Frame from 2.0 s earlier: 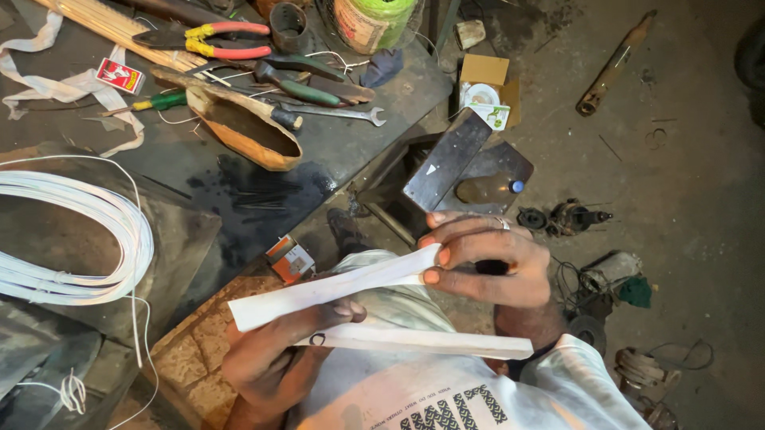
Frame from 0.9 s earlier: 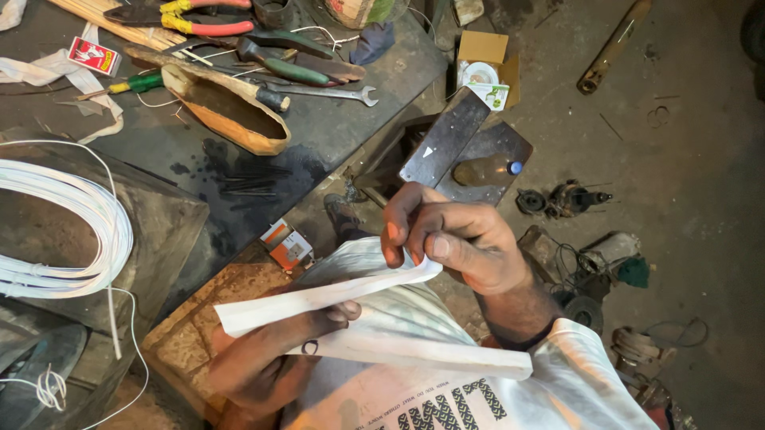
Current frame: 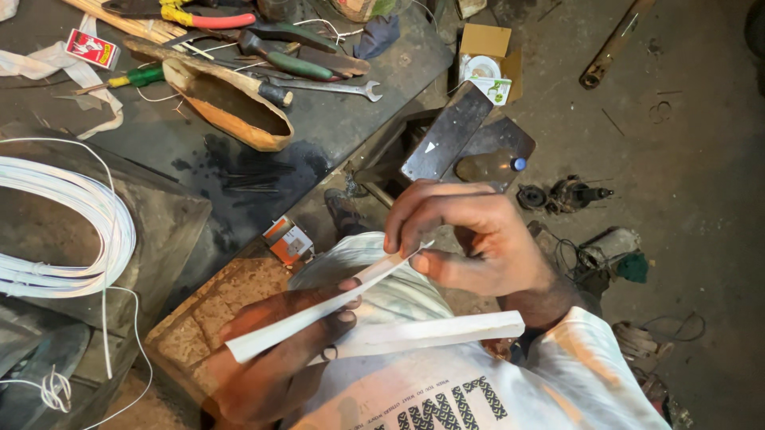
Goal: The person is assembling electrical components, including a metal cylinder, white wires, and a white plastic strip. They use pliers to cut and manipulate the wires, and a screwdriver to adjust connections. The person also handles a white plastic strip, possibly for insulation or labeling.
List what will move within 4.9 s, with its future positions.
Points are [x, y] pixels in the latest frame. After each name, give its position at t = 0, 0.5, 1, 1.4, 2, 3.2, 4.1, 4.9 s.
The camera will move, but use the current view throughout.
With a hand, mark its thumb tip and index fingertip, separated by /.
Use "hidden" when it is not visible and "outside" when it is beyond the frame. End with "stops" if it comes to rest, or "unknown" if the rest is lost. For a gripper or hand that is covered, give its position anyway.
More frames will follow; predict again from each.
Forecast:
wide creased white plastic strip: [325, 307] [321, 290] [317, 281] [310, 275] [317, 273] [335, 321] [345, 302] [374, 225]
narrow folded white plastic strip: [412, 334] [409, 323] [403, 318] [390, 316] [395, 317] [411, 366] [404, 326] hidden
left hand: [346, 317]/[346, 305] [328, 310]/[330, 293] [320, 304]/[327, 286] [310, 302]/[312, 284] [307, 297]/[317, 284] [330, 375]/[321, 343] [339, 340]/[321, 296] [317, 239]/[314, 228]
right hand: [420, 262]/[416, 255] [414, 257]/[410, 246] [417, 253]/[410, 246] [411, 254]/[405, 244] [409, 253]/[406, 244] [396, 273]/[407, 269] [417, 248]/[396, 184] [445, 190]/[425, 174]

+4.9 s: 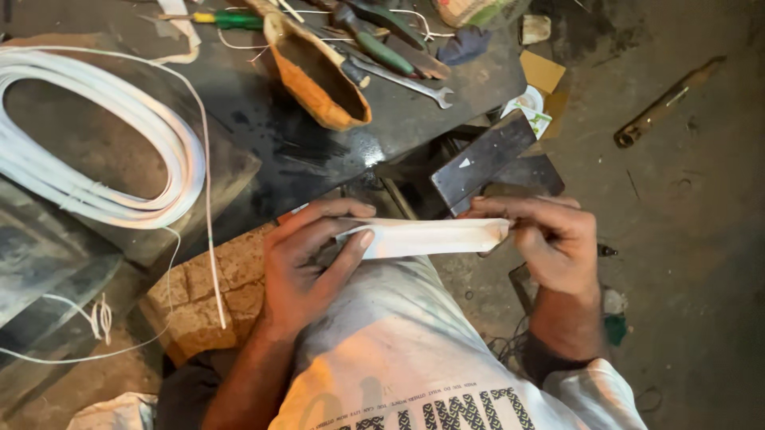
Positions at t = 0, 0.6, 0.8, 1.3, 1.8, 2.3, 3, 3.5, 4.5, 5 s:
wide creased white plastic strip: [424, 238] [355, 81] [356, 85] [355, 77] [355, 69] [406, 196] [305, 291] [251, 319] [107, 354] [71, 393]
narrow folded white plastic strip: hidden hidden hidden hidden hidden hidden [330, 259] [266, 316] [125, 329] [99, 339]
left hand: [364, 236]/[364, 224] [347, 216]/[343, 197] [339, 215]/[333, 197] [334, 230]/[330, 216] [325, 256]/[324, 245] [381, 262]/[387, 242] [326, 296]/[323, 276] [294, 335]/[282, 316] [146, 364]/[147, 343] [116, 387]/[110, 354]
right hand: [504, 223]/[488, 202] [403, 89]/[393, 74] [386, 84]/[371, 67] [367, 88]/[355, 79] [380, 62]/[385, 38] [442, 223]/[454, 210] [360, 283]/[360, 279] [281, 331]/[265, 294] [95, 311]/[77, 297] [70, 322]/[74, 317]

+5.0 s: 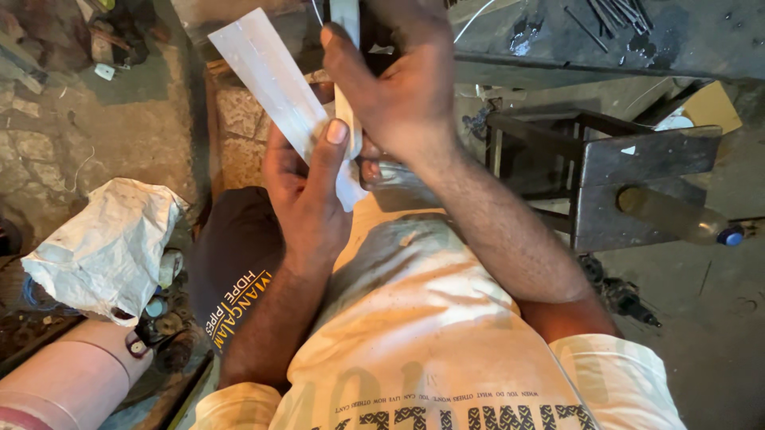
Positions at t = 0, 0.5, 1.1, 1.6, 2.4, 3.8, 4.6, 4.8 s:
wide creased white plastic strip: [288, 107] [291, 75] [273, 57] [328, 91] [477, 81] hidden [455, 13] [422, 17]
narrow folded white plastic strip: [347, 66] [359, 67] [360, 3] hidden hidden hidden hidden hidden
left hand: [337, 130]/[331, 96] [350, 100]/[311, 70] [317, 91]/[286, 75] [318, 137]/[327, 103] [501, 160]/[518, 143] [531, 126]/[563, 96] [481, 88]/[505, 60] [478, 108]/[508, 86]
right hand: [336, 24]/[348, 19] outside [361, 29]/[371, 4] [391, 17]/outside [478, 101]/[483, 74] [500, 20]/[498, 1] [482, 90]/[463, 41] [483, 78]/[456, 34]

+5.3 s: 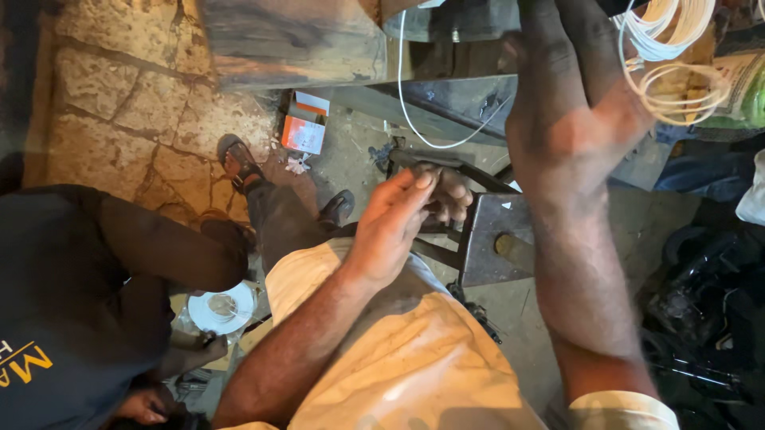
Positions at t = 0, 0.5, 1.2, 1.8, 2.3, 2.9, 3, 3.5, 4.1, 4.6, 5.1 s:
wide creased white plastic strip: [493, 45] [517, 15] stops
coil of white wire: [667, 18] [667, 18] [667, 18] outside outside [740, 200] [708, 227] [597, 268] [547, 236] [392, 180] [529, 206]
left hand: [426, 181]/[456, 191] [392, 250]/[398, 237] [455, 222]/[453, 202] [415, 217]/[415, 205] [430, 208]/[429, 184] [555, 226]/[578, 139] [555, 245]/[597, 151] [551, 310]/[575, 270] [463, 245]/[470, 239] [392, 227]/[404, 191] [461, 194]/[459, 198]
right hand: [531, 48]/outside [636, 131]/[649, 123] outside [586, 37]/outside outside outside [763, 248]/[740, 263] [643, 288]/[604, 272] [604, 205]/[614, 174] [458, 249]/[460, 236] [483, 281]/[531, 232]

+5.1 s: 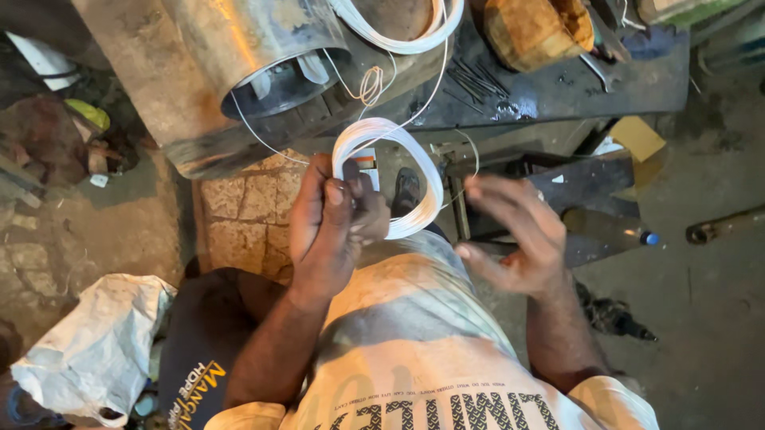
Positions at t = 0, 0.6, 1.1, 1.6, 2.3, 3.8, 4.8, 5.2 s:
coil of white wire: [387, 179] [417, 146] [413, 153] [405, 163] [368, 225] [362, 181] [375, 170] [366, 187]
left hand: [335, 188]/[355, 191] [378, 166]/[397, 168] [374, 190]/[394, 172] [363, 157]/[386, 154] [348, 206]/[362, 207] [343, 167]/[337, 149] [335, 165]/[339, 109] [288, 156]/[345, 162]
right hand: [452, 254]/[467, 198] [414, 228]/[431, 184] [437, 215]/[431, 198] [422, 219]/[402, 201] [443, 81]/[442, 13] [383, 165]/[369, 117] [372, 207]/[402, 111] [363, 222]/[388, 120]

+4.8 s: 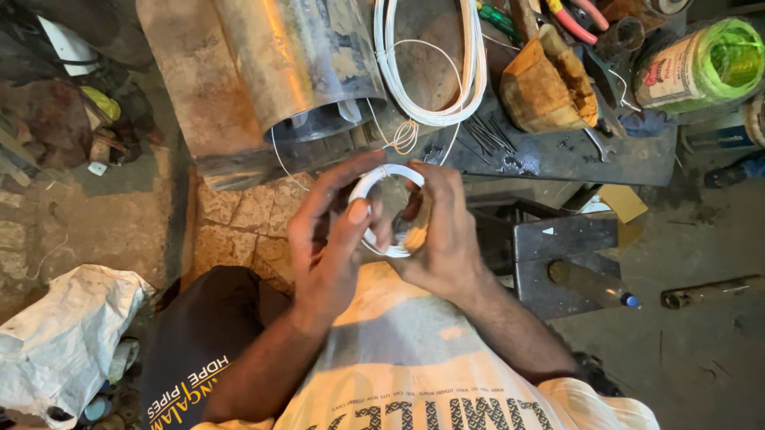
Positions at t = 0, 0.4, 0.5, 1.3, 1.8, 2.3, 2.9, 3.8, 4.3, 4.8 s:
coil of white wire: [391, 211] [383, 227] [378, 228] [391, 219] [375, 234] [392, 232] [382, 213] [396, 235] [403, 232] [409, 230]
left hand: [362, 206]/[370, 156] [327, 196]/[370, 204] [308, 195]/[361, 213] [352, 224]/[361, 185] [354, 241]/[353, 224] [376, 256]/[376, 242] [365, 214]/[352, 208] [361, 238]/[358, 222] unknown
right hand: [379, 242]/[422, 162] [370, 255]/[411, 171] [367, 251]/[410, 164] [392, 239]/[416, 187] [412, 293]/[448, 169] [406, 214]/[403, 195] [409, 195]/[400, 176] [539, 95]/[569, 58] [494, 78]/[512, 66] [509, 42]/[518, 55]

